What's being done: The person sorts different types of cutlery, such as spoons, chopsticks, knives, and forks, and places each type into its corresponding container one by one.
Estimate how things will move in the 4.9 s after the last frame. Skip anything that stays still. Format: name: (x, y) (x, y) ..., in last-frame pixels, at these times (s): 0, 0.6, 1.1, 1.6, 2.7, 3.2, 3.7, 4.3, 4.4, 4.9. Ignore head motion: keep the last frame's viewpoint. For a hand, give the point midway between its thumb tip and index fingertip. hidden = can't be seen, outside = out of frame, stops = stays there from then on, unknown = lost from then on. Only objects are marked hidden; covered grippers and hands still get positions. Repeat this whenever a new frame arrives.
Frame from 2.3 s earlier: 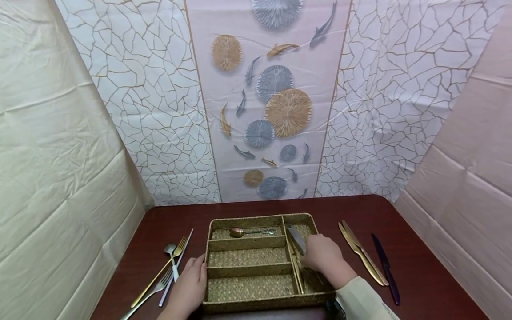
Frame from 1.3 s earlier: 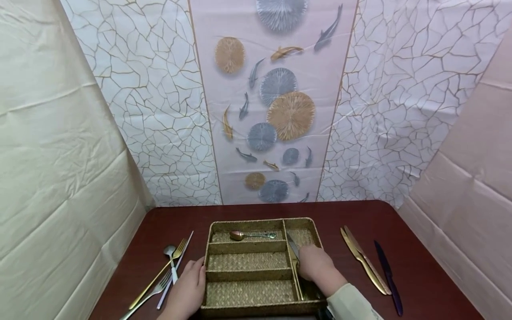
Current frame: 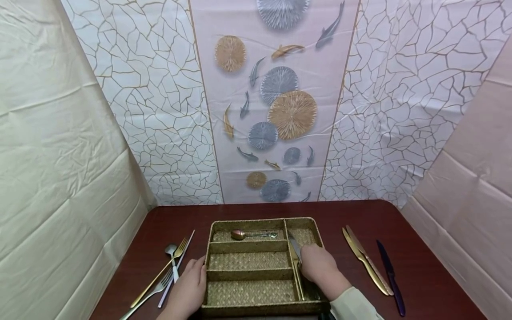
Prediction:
right hand: (310, 263) (309, 262) (311, 259) (313, 254) (359, 251) (368, 263) (367, 265) (366, 266) (367, 267) (362, 269)

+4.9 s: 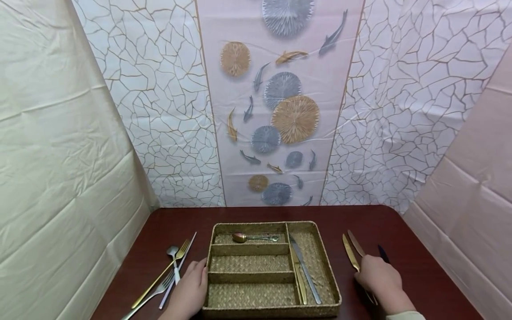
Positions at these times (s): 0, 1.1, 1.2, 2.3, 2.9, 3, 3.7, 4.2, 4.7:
gold table knife: (358, 268) (346, 254) (345, 253) (311, 261) (307, 267) stops
right hand: (364, 274) (354, 260) (353, 259) (321, 265) (315, 268) (314, 267) (312, 265) (312, 264) (316, 263)

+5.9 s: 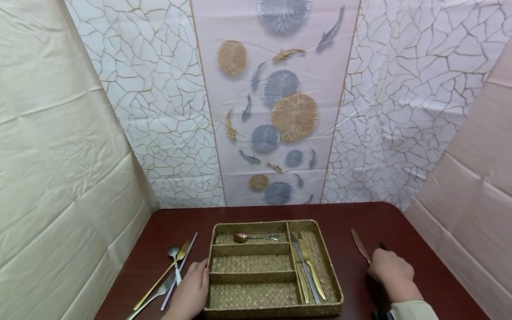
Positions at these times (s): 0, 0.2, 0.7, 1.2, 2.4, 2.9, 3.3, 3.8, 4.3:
rose-gold table knife: (371, 263) (372, 265) (370, 267) (345, 254) (312, 265) stops
right hand: (375, 267) (377, 268) (372, 271) (355, 258) (319, 269) (317, 265) stops

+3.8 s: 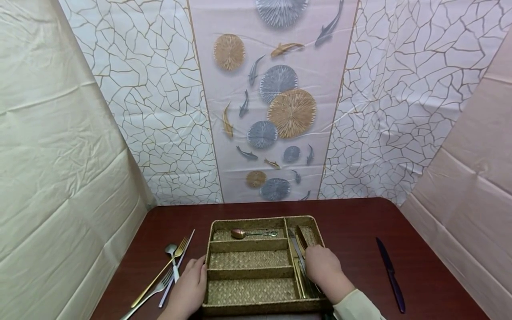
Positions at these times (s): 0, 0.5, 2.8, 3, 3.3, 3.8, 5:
dark purple table knife: (390, 273) (390, 273) hidden (376, 272) (371, 271) (342, 252) (314, 257)

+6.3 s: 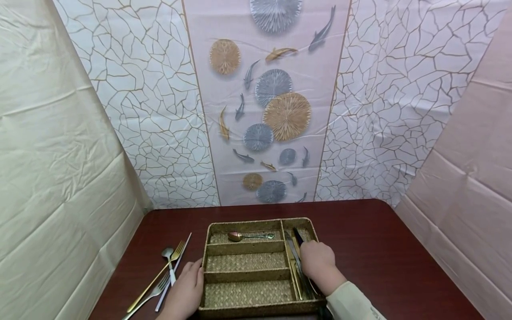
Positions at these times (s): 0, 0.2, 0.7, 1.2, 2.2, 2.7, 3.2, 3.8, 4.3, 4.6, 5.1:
right hand: (312, 260) (312, 260) (313, 260) (313, 261) (309, 257) (304, 246) (310, 233) (326, 235) (322, 248) stops

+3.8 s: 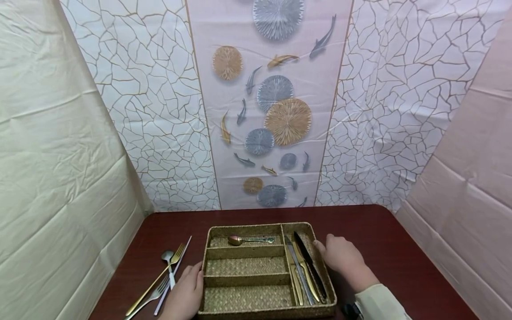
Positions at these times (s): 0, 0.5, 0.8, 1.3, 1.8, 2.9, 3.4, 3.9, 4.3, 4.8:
gold fork: (159, 277) (159, 277) (159, 277) (159, 277) (159, 277) (160, 276) (160, 276) (166, 267) (193, 261) (225, 264)
left hand: (210, 264) (208, 263) (209, 263) (210, 264) (197, 260) (168, 274) (167, 276) (177, 266) (208, 260) (235, 262)
right hand: (326, 240) (322, 254) stops

